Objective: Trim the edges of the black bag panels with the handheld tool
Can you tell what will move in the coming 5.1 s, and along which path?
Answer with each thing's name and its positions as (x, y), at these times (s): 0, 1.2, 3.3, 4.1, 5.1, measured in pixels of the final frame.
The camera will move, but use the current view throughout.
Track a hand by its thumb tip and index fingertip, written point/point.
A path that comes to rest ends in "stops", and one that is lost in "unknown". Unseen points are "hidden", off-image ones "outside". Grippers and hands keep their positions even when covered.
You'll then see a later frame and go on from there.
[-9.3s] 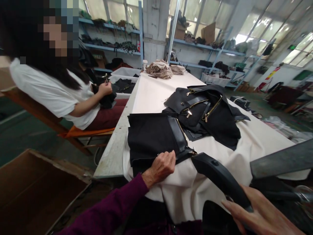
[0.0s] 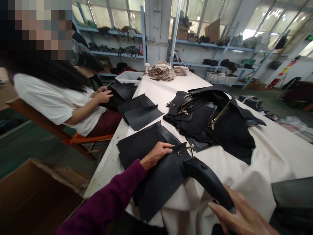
black handheld trimming tool: (209, 181) (209, 167) (190, 167) (199, 168) (247, 205)
black bag panel with gold eyelet: (154, 166) (154, 166) (138, 189) (140, 208) (154, 191)
left hand: (173, 152)/(178, 148) (173, 154)/(179, 149) (154, 147)/(157, 143) (160, 163)/(163, 160) (174, 189)/(171, 176)
right hand: (212, 202)/(217, 209) (204, 176)/(212, 187) (187, 189)/(190, 189) (194, 189)/(205, 202) outside

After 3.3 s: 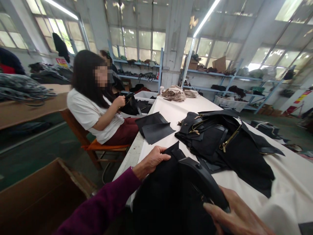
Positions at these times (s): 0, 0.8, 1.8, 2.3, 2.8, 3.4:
black handheld trimming tool: (205, 183) (215, 183) (265, 231) (247, 231) (230, 231) outside
black bag panel with gold eyelet: (164, 193) (169, 205) (168, 202) (163, 188) (159, 188) (156, 181)
left hand: (172, 160)/(174, 157) (177, 175)/(180, 173) (186, 210)/(184, 195) (187, 224)/(198, 210) (184, 224)/(193, 211) (192, 221)/(188, 192)
right hand: (204, 202)/(206, 205) (211, 201)/(222, 217) outside unknown

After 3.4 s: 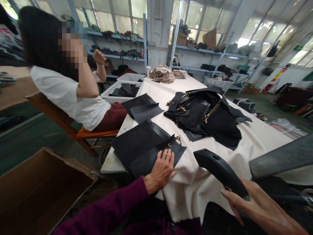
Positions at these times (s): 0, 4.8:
black handheld trimming tool: (221, 172) (195, 155)
black bag panel with gold eyelet: (147, 150) (144, 102)
black bag panel with gold zipper: (182, 106) (168, 129)
left hand: (177, 173)/(175, 155) (169, 138)/(170, 135)
right hand: (219, 190)/(232, 203) (192, 166)/(198, 174)

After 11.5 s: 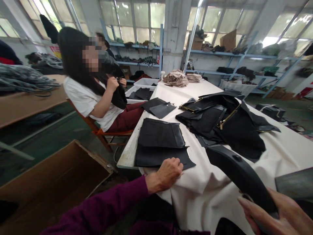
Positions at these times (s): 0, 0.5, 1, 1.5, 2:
black handheld trimming tool: hidden (212, 162) (209, 151) (209, 160) (205, 155)
left hand: (180, 171)/(179, 168) (173, 148)/(174, 148) (176, 150)/(179, 150) (177, 159)/(181, 157) (173, 163)/(177, 161)

